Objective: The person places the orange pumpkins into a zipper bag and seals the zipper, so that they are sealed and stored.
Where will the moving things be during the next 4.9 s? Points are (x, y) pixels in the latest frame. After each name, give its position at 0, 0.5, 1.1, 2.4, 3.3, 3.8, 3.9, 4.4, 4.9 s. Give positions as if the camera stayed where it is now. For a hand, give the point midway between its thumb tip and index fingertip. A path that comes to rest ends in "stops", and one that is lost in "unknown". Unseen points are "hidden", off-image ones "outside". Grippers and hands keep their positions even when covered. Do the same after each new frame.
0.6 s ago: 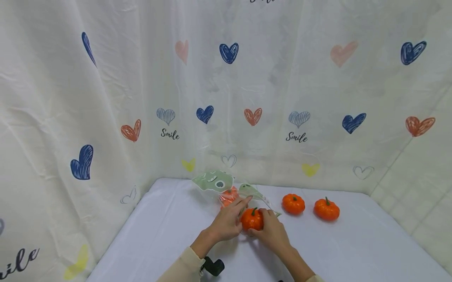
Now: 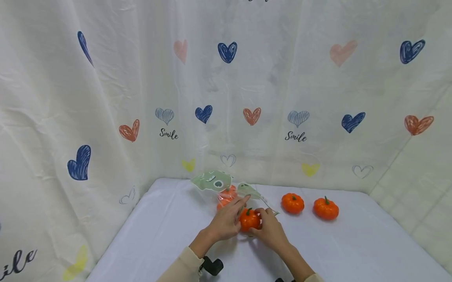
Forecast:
small orange pumpkin: (249, 221) (246, 222) (242, 221) (241, 216) stops
right hand: (258, 223) (256, 225) (251, 225) (259, 221) (299, 202) stops

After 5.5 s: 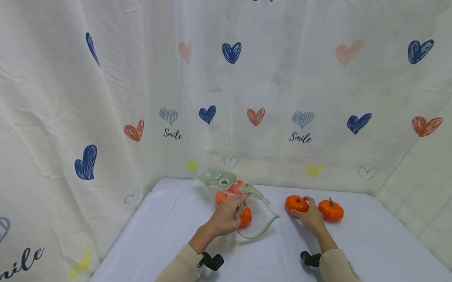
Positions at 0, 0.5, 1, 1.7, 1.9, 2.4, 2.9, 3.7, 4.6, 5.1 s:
small orange pumpkin: (296, 205) (296, 207) (297, 208) (292, 201) (290, 200) (288, 197) (285, 196) (278, 196) (266, 205) (263, 211)
right hand: (305, 205) (305, 206) (306, 207) (301, 200) (299, 199) (297, 197) (294, 195) (287, 196) (275, 205) (270, 211)

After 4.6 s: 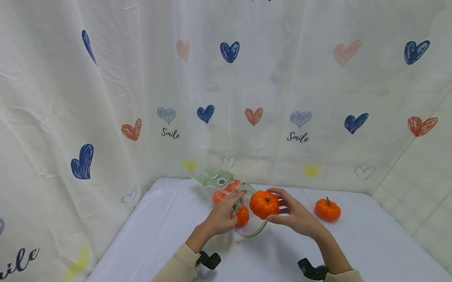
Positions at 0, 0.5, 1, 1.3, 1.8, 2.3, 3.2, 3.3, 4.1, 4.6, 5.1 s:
small orange pumpkin: (264, 204) (260, 211) (256, 216) (256, 217) (257, 219) (259, 215) stops
right hand: (273, 205) (268, 210) (264, 214) (263, 216) (263, 218) (265, 216) (264, 218) (263, 218) (265, 217) (266, 216) (268, 222)

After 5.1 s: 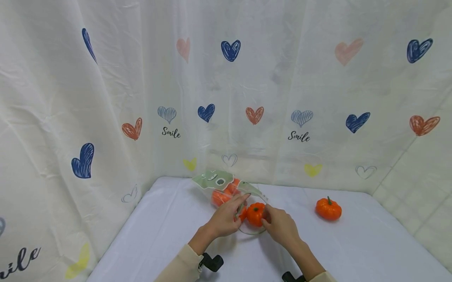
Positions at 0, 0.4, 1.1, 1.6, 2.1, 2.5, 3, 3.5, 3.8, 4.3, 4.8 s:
clear zipper bag with green print: (234, 197) (234, 197) (233, 197) (234, 197) (234, 197) (236, 198) (241, 200) (243, 203) (243, 203) (239, 201) (239, 200)
left hand: (252, 208) (253, 209) (253, 210) (253, 209) (253, 209) (254, 210) (259, 213) (262, 215) (261, 215) (256, 211) (254, 209)
right hand: (269, 221) (265, 222) (265, 223) (261, 224) (275, 209) (308, 199) (339, 208) (344, 213) stops

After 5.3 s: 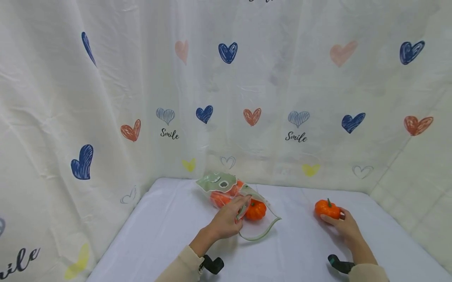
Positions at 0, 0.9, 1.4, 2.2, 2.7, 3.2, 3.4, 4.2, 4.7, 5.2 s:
small orange pumpkin: (328, 210) (328, 212) (318, 210) (302, 207) (296, 207) (284, 212) (280, 214) (263, 225) (261, 223) (258, 222)

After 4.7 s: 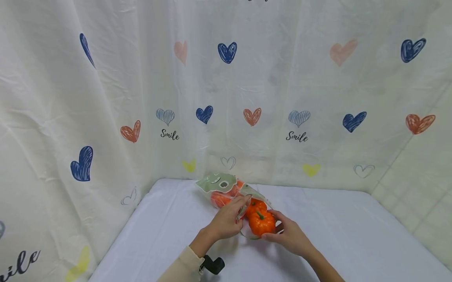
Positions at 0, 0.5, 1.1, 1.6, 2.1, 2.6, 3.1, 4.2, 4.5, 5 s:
small orange pumpkin: hidden hidden hidden hidden hidden (227, 204) (227, 204) (232, 206) (236, 207) (240, 206)
small orange pumpkin: (262, 223) (259, 222) (257, 222) (256, 219) (254, 219) (252, 215) (251, 213) (257, 213) (258, 209) (263, 209)
left hand: (254, 210) (254, 210) (254, 210) (255, 211) (255, 211) (256, 212) (257, 212) (261, 224) (265, 228) (261, 236)
right hand: (270, 224) (267, 225) (266, 224) (268, 224) (268, 226) (264, 225) (264, 225) (287, 206) (291, 206) (295, 206)

